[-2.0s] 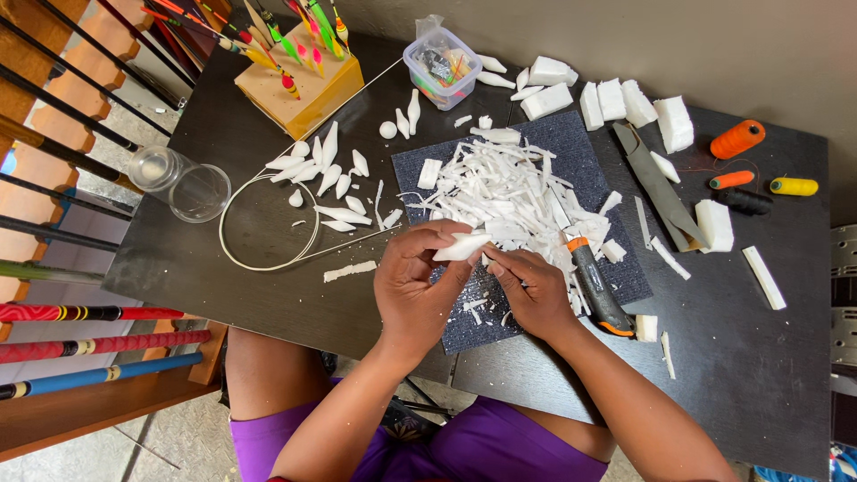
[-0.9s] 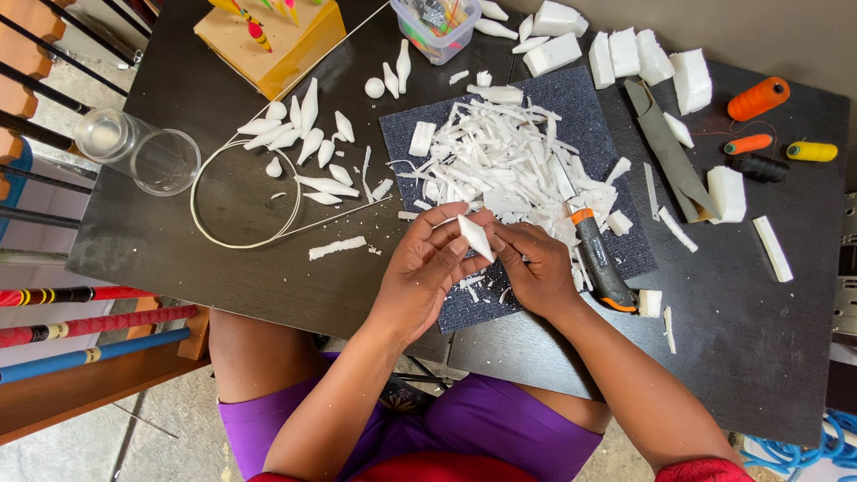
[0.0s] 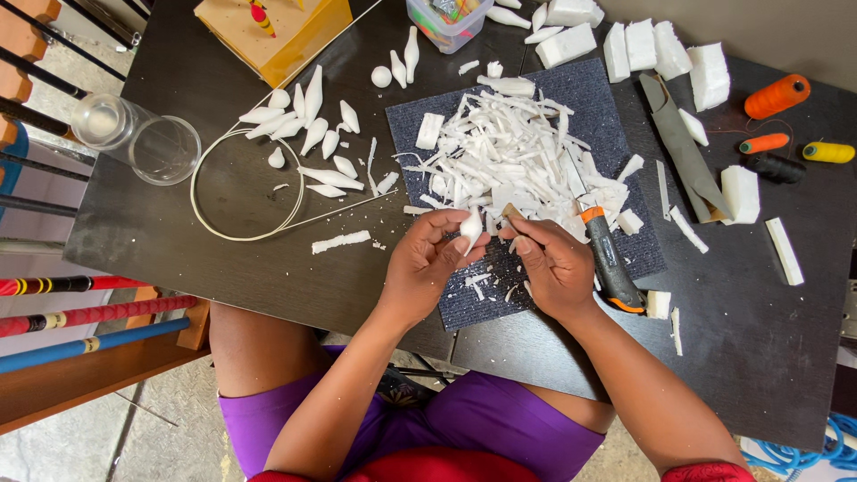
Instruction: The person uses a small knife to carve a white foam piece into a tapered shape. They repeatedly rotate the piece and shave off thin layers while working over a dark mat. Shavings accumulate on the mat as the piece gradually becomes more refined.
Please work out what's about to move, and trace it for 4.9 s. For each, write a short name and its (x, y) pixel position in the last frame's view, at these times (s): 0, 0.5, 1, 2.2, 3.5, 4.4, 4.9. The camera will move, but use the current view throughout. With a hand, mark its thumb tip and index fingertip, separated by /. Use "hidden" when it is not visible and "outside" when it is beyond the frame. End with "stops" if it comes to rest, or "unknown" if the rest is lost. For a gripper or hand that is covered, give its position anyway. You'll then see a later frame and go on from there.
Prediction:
white tapered foam piece: (471, 229) (477, 233) (467, 233) (468, 228) hidden (449, 250) (448, 251)
small piece of sandpaper: (512, 214) (496, 225) (492, 235) (485, 235) (457, 231) stops
left hand: (466, 239)/(465, 216) (480, 256)/(472, 220) (467, 241)/(473, 211) (461, 251)/(462, 218) (452, 251)/(448, 236) stops
right hand: (519, 239)/(514, 221) (500, 251)/(499, 233) (502, 253)/(495, 240) (493, 255)/(486, 240) (474, 246)/(457, 247) (493, 247)/(463, 244) (489, 253)/(464, 255)

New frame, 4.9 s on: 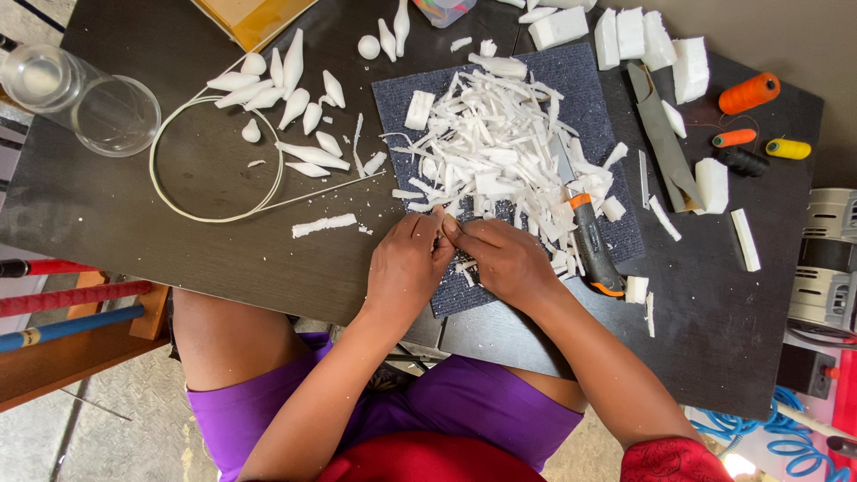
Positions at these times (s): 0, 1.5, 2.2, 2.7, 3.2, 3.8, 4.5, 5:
white tapered foam piece: (438, 238) (447, 222) (450, 218) (447, 225) (442, 226) (453, 224) (450, 226) (446, 228)
small piece of sandpaper: (449, 221) (457, 205) (453, 233) (460, 208) (453, 212) (465, 207) (461, 212) (457, 219)
right hand: (479, 240)/(455, 242) (488, 226)/(457, 215) (492, 236)/(452, 237) (495, 230)/(461, 217) (490, 233)/(453, 225) (481, 226)/(468, 209) (488, 229)/(460, 216) (488, 236)/(454, 228)

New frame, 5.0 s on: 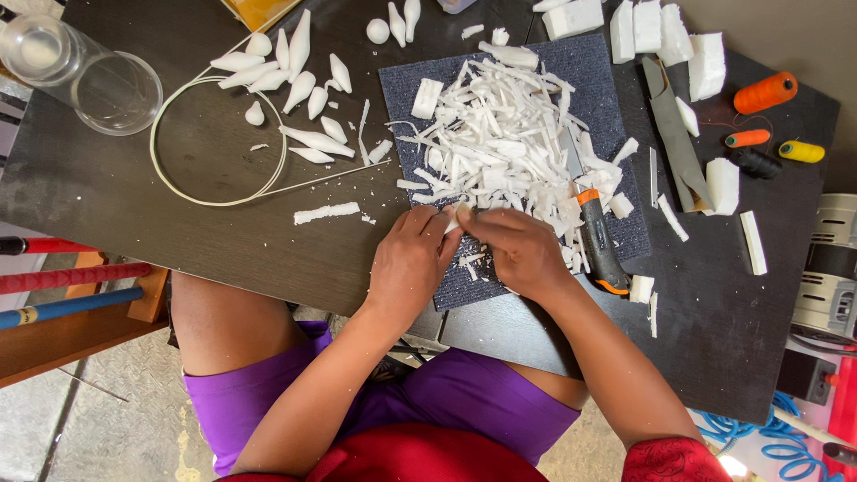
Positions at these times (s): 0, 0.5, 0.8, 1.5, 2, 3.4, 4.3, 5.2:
small piece of sandpaper: (463, 212) (466, 204) (469, 204) (464, 209) (472, 208) (465, 227) (485, 210) (492, 202)
right hand: (494, 230)/(460, 221) (501, 228)/(465, 215) (499, 228)/(465, 213) (499, 235)/(465, 220) (499, 230)/(468, 211) (499, 240)/(467, 234) (495, 238)/(491, 215) (504, 222)/(496, 208)

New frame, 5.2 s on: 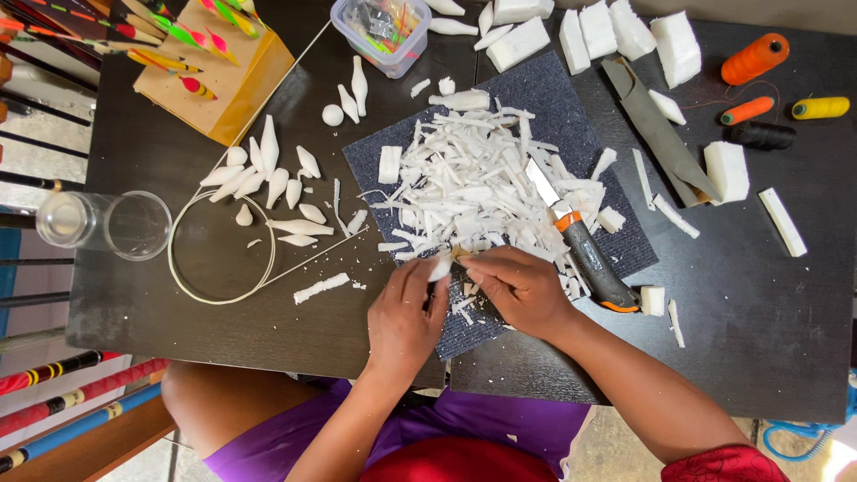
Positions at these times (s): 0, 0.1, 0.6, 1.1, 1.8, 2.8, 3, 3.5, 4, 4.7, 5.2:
small piece of sandpaper: (459, 254) (460, 251) (472, 247) (473, 255) (458, 258) (434, 263) (435, 261) stops
left hand: (446, 279)/(434, 261) (436, 279)/(430, 262) (446, 283)/(429, 264) (432, 278)/(427, 233) (436, 274)/(425, 265) (436, 280)/(429, 275) (436, 281)/(429, 276) (435, 281)/(429, 272) (435, 283)/(431, 274) stops
right hand: (476, 271)/(463, 260) (479, 268)/(467, 256) (489, 259)/(480, 244) (489, 263)/(481, 257) (470, 270)/(458, 252) (460, 275)/(438, 271) (460, 272)/(439, 270) (452, 266)/(445, 259) (453, 264)/(447, 264) stops

